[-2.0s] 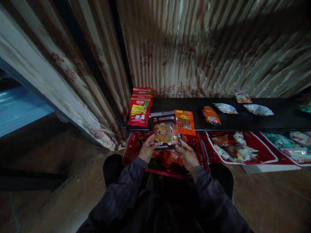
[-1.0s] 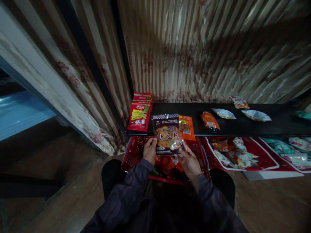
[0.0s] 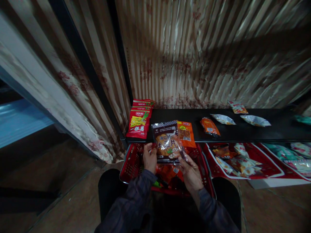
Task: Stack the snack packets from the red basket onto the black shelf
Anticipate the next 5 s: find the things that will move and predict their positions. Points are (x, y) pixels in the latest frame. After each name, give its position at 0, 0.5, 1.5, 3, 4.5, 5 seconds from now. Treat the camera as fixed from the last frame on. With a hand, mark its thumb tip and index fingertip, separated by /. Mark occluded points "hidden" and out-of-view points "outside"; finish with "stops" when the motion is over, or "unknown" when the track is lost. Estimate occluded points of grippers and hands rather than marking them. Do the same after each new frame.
brown potato slice packet: (167, 141) (166, 136) (164, 150) (167, 157) (167, 146) (166, 141)
left hand: (156, 148)/(153, 145) (172, 150)/(166, 142) (159, 150)/(165, 148) (156, 143)/(159, 143) (163, 158)/(161, 146) (160, 152)/(157, 142)
right hand: (179, 157)/(180, 151) (173, 160)/(174, 151) (184, 149)/(181, 146) (181, 148)/(179, 145) (179, 145)/(181, 147) (179, 151)/(179, 148)

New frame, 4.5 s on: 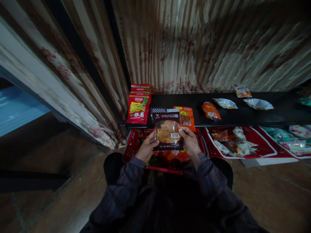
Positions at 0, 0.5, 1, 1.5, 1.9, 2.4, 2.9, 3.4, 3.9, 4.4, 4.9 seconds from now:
brown potato slice packet: (167, 129) (166, 125) (164, 124) (164, 127) (164, 129) (169, 125) (179, 126) (171, 131) stops
left hand: (162, 141)/(161, 130) (160, 135)/(157, 127) (159, 134)/(155, 127) (156, 132)/(155, 129) (157, 131)/(157, 129) (170, 139)/(166, 127) (168, 139)/(170, 135) (162, 130)/(162, 129) (160, 130)/(159, 130) (159, 130)/(159, 132) (159, 130)/(159, 133)
right hand: (179, 129)/(181, 130) (179, 134)/(179, 132) (178, 132)/(179, 132) (178, 134)/(179, 133) (178, 135)/(181, 130) (175, 138)/(173, 128) (183, 132)/(179, 127) (181, 133)/(178, 131) stops

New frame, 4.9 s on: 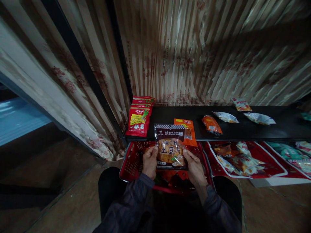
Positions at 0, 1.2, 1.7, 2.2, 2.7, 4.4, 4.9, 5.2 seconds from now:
brown potato slice packet: (170, 147) (168, 119) (165, 111) (163, 109) stops
left hand: (159, 146)/(159, 148) (158, 118)/(160, 120) (157, 113)/(155, 109) (157, 112)/(157, 109) (157, 110)/(157, 108) (136, 103)/(135, 104) stops
right hand: (183, 149)/(179, 146) (176, 123)/(175, 123) (171, 113)/(171, 114) (170, 112)/(169, 112) (169, 111)/(168, 111) unknown

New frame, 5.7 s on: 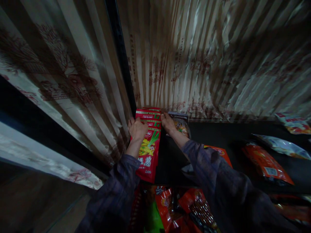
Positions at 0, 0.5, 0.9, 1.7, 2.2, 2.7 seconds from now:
brown potato slice packet: (179, 126) (177, 125) (174, 124) stops
left hand: (143, 122)/(139, 118) (181, 142)/(176, 133) (176, 140)/(170, 132) stops
right hand: (162, 114)/(161, 113) (186, 126)/(187, 122) (180, 126)/(180, 123) (180, 127)/(179, 123) (179, 130)/(177, 126) (180, 130)/(179, 126)

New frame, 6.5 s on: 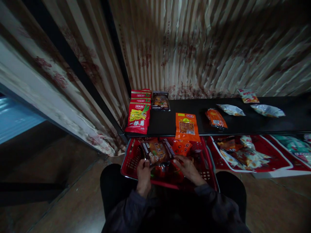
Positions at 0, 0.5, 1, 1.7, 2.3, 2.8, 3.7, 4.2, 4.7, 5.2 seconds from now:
brown potato slice packet: (157, 151) (153, 160) (164, 157) (168, 159) (170, 160) (167, 156) (159, 138) (161, 137) stops
left hand: (148, 159)/(150, 161) (145, 169)/(143, 171) (150, 179)/(149, 174) (159, 150)/(160, 147) (155, 146)/(155, 154) (151, 145)/(152, 152) (147, 146)/(149, 149) (151, 145)/(152, 148) (157, 155)/(156, 150) (156, 157)/(155, 152)
right hand: (174, 161)/(172, 158) (176, 157)/(176, 154) (185, 154)/(186, 152) (179, 139)/(179, 141) (180, 136)/(180, 136) (178, 138)/(179, 141) (174, 154)/(172, 151) (177, 155)/(177, 154) (177, 153)/(177, 152) (180, 151)/(177, 151)

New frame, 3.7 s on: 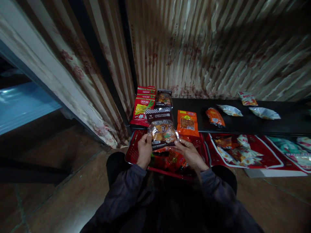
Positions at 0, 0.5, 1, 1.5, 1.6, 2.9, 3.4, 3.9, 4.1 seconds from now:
brown potato slice packet: (162, 128) (164, 127) (165, 126) (165, 128) (166, 129) (167, 130) (159, 136) (163, 147) (164, 149)
left hand: (151, 135)/(153, 138) (155, 133)/(155, 137) (160, 141)/(159, 139) (159, 144)/(158, 141) (159, 145)/(158, 141) (171, 142)/(165, 132) (159, 137)/(160, 136) (158, 145)/(162, 142) (159, 146)/(163, 144)
right hand: (175, 141)/(173, 140) (178, 142)/(177, 143) (177, 141)/(177, 141) (180, 140)/(177, 141) (180, 140)/(178, 140) (177, 142)/(176, 137) (159, 162)/(158, 147) (178, 129)/(176, 127) (176, 130)/(177, 129)

